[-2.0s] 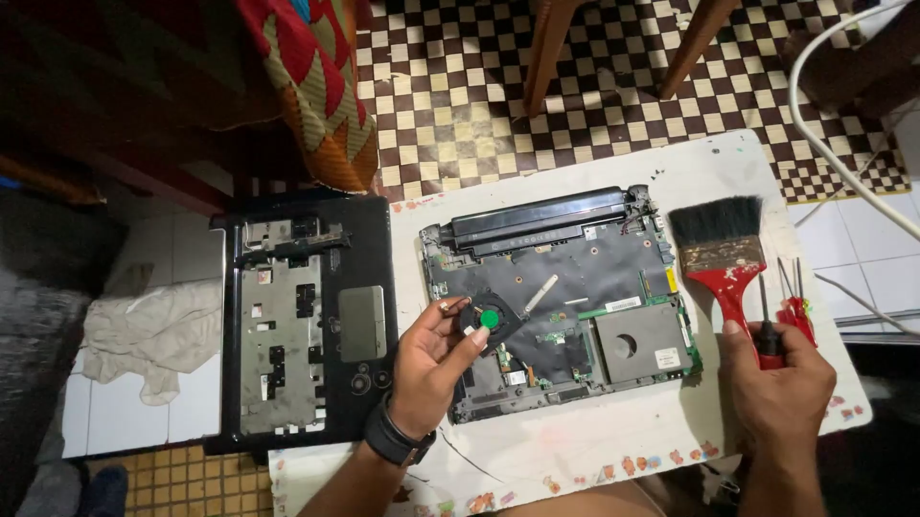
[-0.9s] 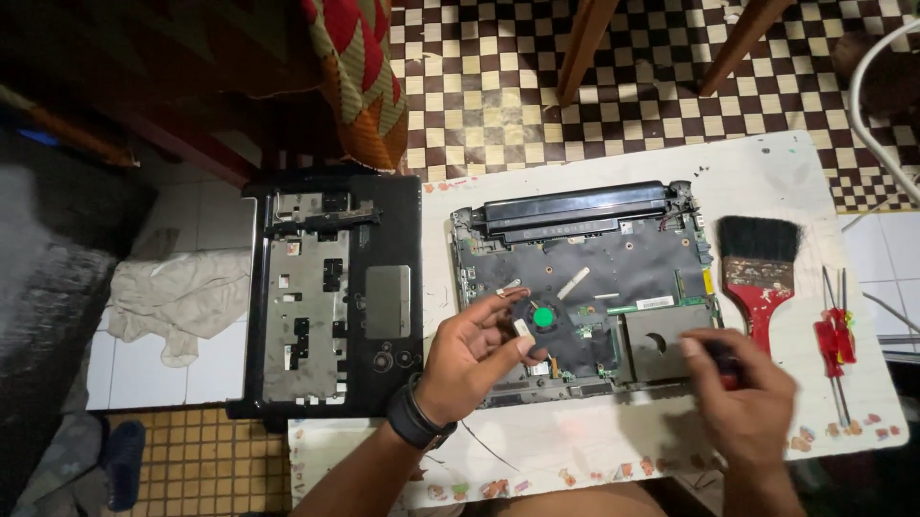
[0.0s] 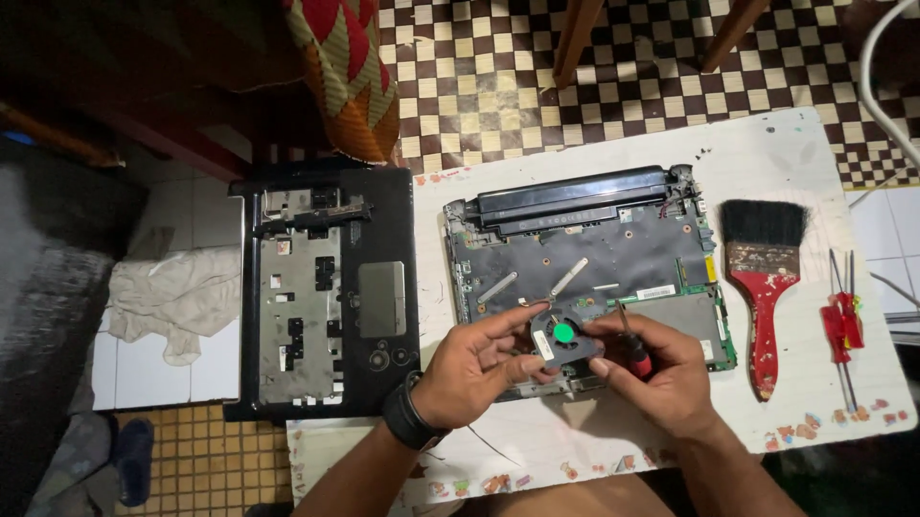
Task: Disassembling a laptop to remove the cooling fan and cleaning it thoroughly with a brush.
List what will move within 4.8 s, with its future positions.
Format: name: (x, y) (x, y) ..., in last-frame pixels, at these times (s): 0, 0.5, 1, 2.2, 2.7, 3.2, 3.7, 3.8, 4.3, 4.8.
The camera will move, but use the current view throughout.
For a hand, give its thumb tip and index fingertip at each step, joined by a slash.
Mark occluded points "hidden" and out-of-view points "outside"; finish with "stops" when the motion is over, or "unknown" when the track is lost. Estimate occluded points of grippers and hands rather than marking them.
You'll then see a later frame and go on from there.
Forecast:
small black cooling fan: (565, 339) (574, 348) (571, 358) (572, 357) (568, 353) (569, 354) (568, 354) (568, 354) (568, 360) (561, 360)
screwdriver with red and black handle: (634, 348) (640, 332) (626, 332) (621, 333) (619, 351) (618, 354) (616, 357) (616, 357) (617, 356) (610, 370)
left hand: (534, 365)/(546, 306) (526, 345)/(533, 324) (536, 379)/(556, 317) (542, 391)/(550, 320) (539, 361)/(534, 341) (537, 359)/(532, 346) (536, 358)/(532, 345) (535, 360)/(533, 346) (540, 374)/(533, 363) (542, 372)/(538, 357)
right hand: (599, 372)/(592, 329) (613, 346)/(604, 335) (607, 346)/(593, 347) (602, 345)/(590, 338) (594, 355)/(591, 334) (588, 359)/(586, 342) (589, 363)/(586, 344) (587, 363)/(587, 344) (591, 363)/(585, 346) (573, 386)/(575, 358)

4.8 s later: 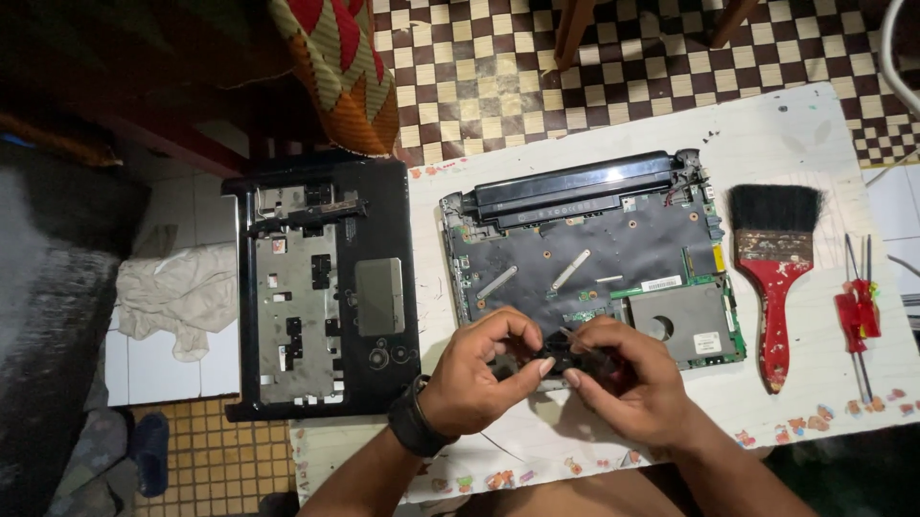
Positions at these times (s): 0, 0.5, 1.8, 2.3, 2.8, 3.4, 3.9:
small black cooling fan: (561, 355) (562, 356) (492, 347) (490, 352) (492, 354) stops
screwdriver with red and black handle: (611, 365) (612, 353) (590, 409) (577, 413) (574, 411) (560, 410) (604, 358)
left hand: (541, 368)/(536, 352) (544, 395)/(556, 318) (465, 308)/(536, 327) (461, 307)/(529, 349) (468, 312)/(527, 349) (467, 314)/(521, 350) (476, 306)/(536, 348)
right hand: (573, 381)/(575, 352) (579, 384)/(587, 344) (599, 434)/(586, 400) (586, 427)/(577, 403) (577, 429)/(568, 405) (566, 436)/(555, 422) (636, 379)/(615, 339)

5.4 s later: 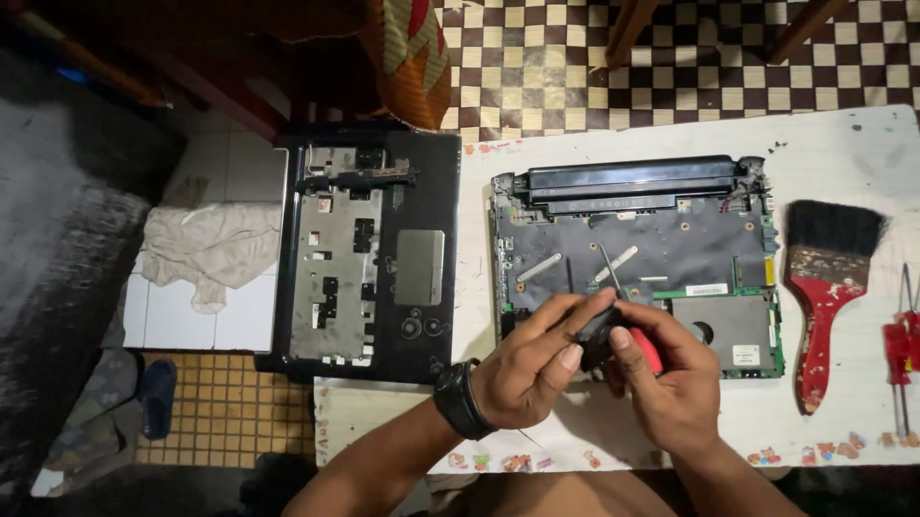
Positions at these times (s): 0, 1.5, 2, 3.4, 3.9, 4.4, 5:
small black cooling fan: (597, 337) (599, 198) (608, 221) (628, 236) (623, 231) (632, 238) (631, 241)
screwdriver with red and black handle: (631, 325) (705, 202) (713, 208) (671, 206) (730, 229) (754, 254) (753, 251)
left hand: (572, 349)/(608, 295) (565, 167)/(625, 145) (579, 206)/(614, 177) (616, 248)/(642, 207) (609, 232)/(629, 201) (616, 249)/(638, 208) (616, 253)/(639, 211)
right hand: (616, 342)/(609, 310) (672, 206)/(669, 158) (676, 219)/(679, 188) (625, 245)/(641, 214) (694, 266)/(715, 226) (822, 261)/(743, 242) (820, 263)/(737, 245)

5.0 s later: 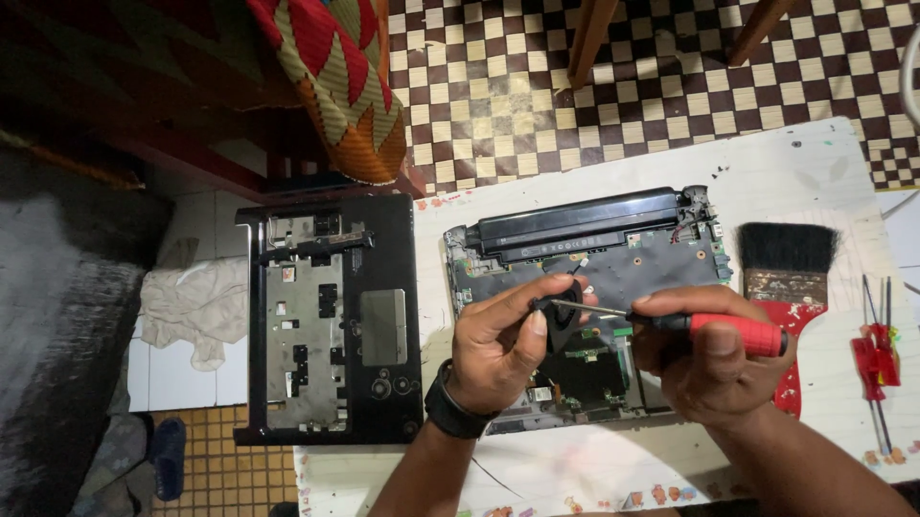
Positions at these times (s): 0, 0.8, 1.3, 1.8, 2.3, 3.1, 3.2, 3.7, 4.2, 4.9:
screwdriver with red and black handle: (673, 322) (657, 318) (646, 295) (645, 293) (648, 301) (650, 305) (651, 302) (649, 313) (654, 321) (663, 317)
right hand: (730, 340)/(662, 311) (675, 321)/(642, 303) (669, 311)/(682, 278) (688, 289)/(672, 267) (689, 311)/(661, 276) (693, 322)/(676, 283) (701, 293)/(679, 286) (681, 315)/(682, 298) (718, 328)/(672, 302) (686, 332)/(718, 302)

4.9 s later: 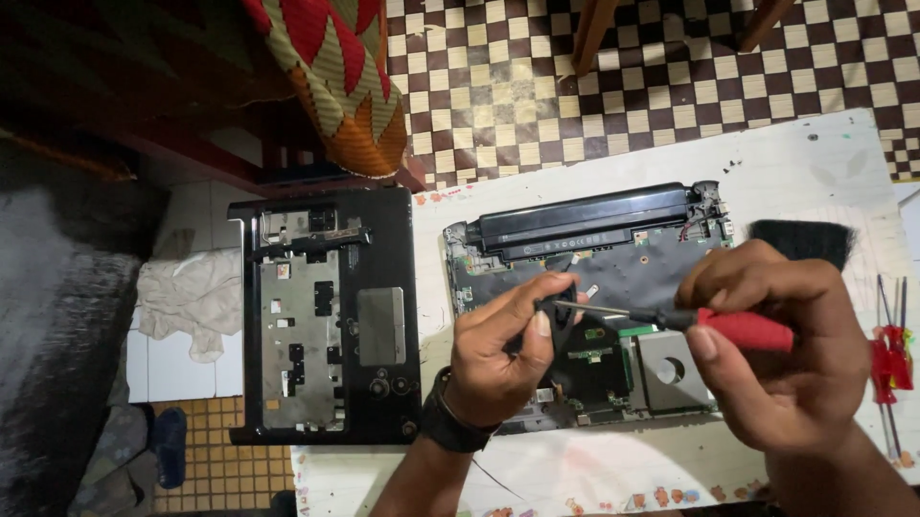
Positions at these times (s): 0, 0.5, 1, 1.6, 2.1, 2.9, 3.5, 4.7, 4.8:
screwdriver with red and black handle: (676, 319) (678, 324) (674, 305) (669, 314) (679, 328) (686, 336) (691, 336) (872, 311) (864, 315)
left hand: (544, 320)/(562, 277) (548, 322)/(569, 280) (549, 320)/(564, 275) (545, 317)/(561, 274) (547, 322)/(565, 277) (549, 330)/(573, 284) (555, 332)/(580, 285) (535, 294)/(562, 253) (536, 293)/(562, 252)
right hand: (699, 334)/(736, 305) (738, 347)/(720, 298) (725, 296)/(726, 275) (718, 347)/(708, 305) (727, 318)/(711, 296) (706, 356)/(733, 305) (717, 355)/(737, 326) (877, 329)/(905, 332) (869, 332)/(898, 331)

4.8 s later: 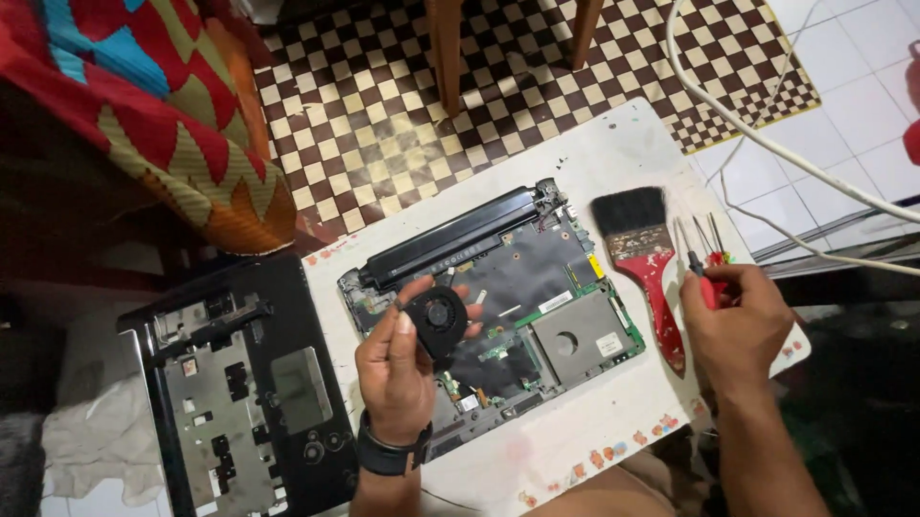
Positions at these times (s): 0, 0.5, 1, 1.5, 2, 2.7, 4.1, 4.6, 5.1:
small black cooling fan: (436, 320) (445, 319) (448, 320) (448, 320) (452, 328) (462, 339) stops
thin translucent red screwdriver: (714, 258) (714, 258) (723, 260) (730, 261) (648, 313) (532, 326) (522, 313) (527, 326) (526, 329)
left hand: (408, 319)/(426, 278) (417, 318)/(434, 279) (419, 317)/(437, 279) (420, 319)/(437, 281) (425, 325)/(448, 288) (445, 342)/(464, 303) (440, 343)/(461, 304) (445, 346)/(463, 302) (453, 347)/(468, 304)
right hand: (696, 280)/(714, 274) (739, 276)/(752, 275) (733, 282)/(750, 277) (743, 278)/(750, 276) (679, 319)/(655, 317) (588, 330)/(595, 310) (562, 320)/(550, 311) (575, 336)/(576, 301) (586, 357)/(568, 292)

